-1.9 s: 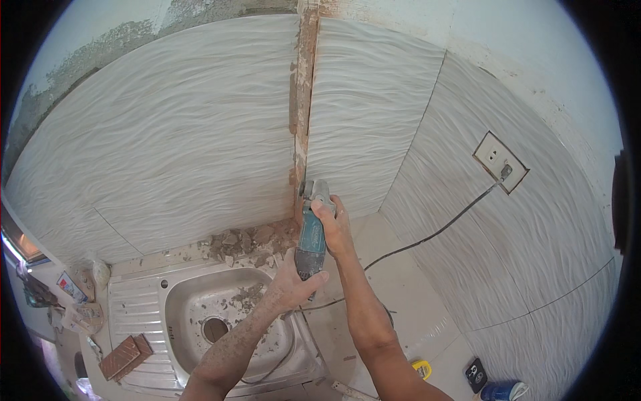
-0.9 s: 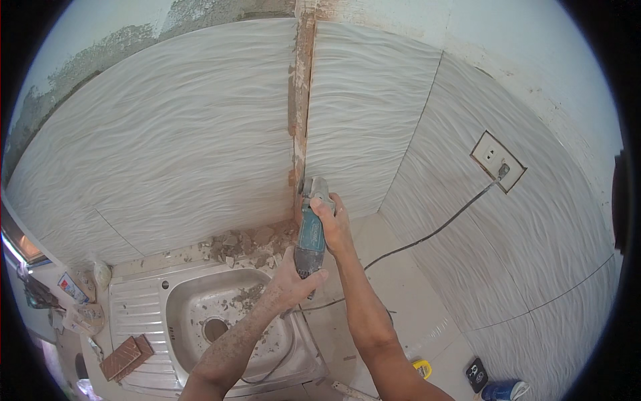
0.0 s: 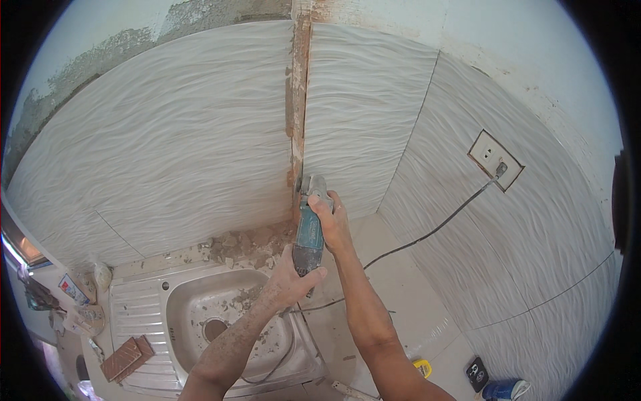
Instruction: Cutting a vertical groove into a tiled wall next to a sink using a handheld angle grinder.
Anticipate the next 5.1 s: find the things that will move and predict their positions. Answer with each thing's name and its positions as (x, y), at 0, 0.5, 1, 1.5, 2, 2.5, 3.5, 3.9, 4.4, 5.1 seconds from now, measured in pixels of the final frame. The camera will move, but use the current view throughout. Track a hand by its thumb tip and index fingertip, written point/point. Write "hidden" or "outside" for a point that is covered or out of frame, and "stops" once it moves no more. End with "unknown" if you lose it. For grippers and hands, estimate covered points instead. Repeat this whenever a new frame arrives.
teal angle grinder: (309, 227) (309, 225) (306, 231) (294, 280) (326, 296) (345, 329) (346, 307) (329, 293) (286, 268) (277, 270)
left hand: (323, 271)/(304, 252) (323, 270)/(304, 251) (321, 275)/(302, 255) (307, 326)/(286, 301) (323, 344)/(304, 308) (302, 296)/(303, 292) (302, 245)/(301, 232) (289, 280)/(284, 264) (295, 315)/(281, 281) (282, 318)/(277, 297)
right hand: (314, 196)/(316, 195) (314, 194)/(316, 193) (306, 201)/(313, 196) (288, 280)/(290, 274) (324, 302)/(312, 304) (351, 331)/(339, 321) (350, 313)/(337, 304) (327, 293)/(321, 294) (274, 274)/(286, 267) (271, 269)/(280, 258)

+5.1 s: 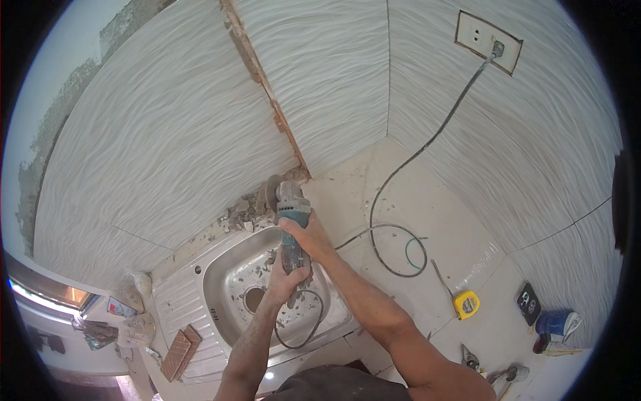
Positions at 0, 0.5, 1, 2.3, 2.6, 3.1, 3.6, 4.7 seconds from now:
teal angle grinder: (292, 221) (281, 228) (271, 226) (281, 211) (285, 209) stops
left hand: (307, 270)/(300, 250) (275, 260)/(293, 251) (288, 265)/(262, 250) (269, 195)/(281, 194) (279, 186)/(291, 186) (286, 183)/(296, 182) (288, 182)/(296, 189) (286, 177)/(295, 188)
right hand: (283, 221)/(296, 208) (282, 218)/(272, 218) (257, 244)/(269, 229) (268, 232)/(277, 217) (274, 222)/(282, 213) (280, 218)/(285, 211) (277, 221)/(290, 211) (278, 222)/(294, 213)

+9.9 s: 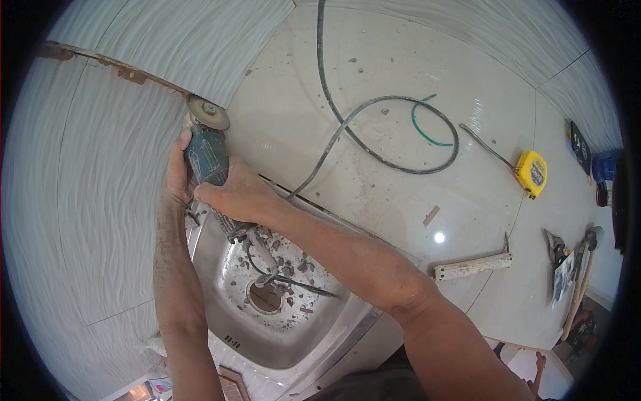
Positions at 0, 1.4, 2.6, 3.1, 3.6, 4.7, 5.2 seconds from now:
teal angle grinder: (208, 158) (208, 158) (205, 158) (205, 158) (204, 158) (204, 160) (221, 219)
left hand: (185, 129)/(209, 133) (186, 129)/(207, 134) (183, 129)/(205, 133) (182, 129)/(204, 133) (181, 128)/(204, 133) (178, 136)/(202, 138) (178, 153)/(201, 141)
right hand: (203, 193)/(230, 168) (204, 193)/(231, 171) (202, 193)/(232, 173) (201, 193)/(232, 172) (201, 193)/(231, 172) (199, 199)/(225, 174) (223, 276)/(233, 222)

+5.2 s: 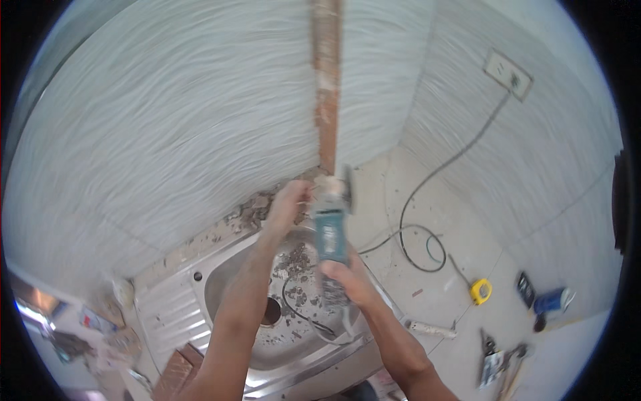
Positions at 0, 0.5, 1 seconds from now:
teal angle grinder: (330, 237) (427, 281) (412, 263)
left hand: (297, 181)/(305, 184) (341, 183)/(334, 160) (334, 193)/(333, 177)
right hand: (323, 264)/(322, 243) (415, 314)/(412, 297) (403, 295)/(394, 285)

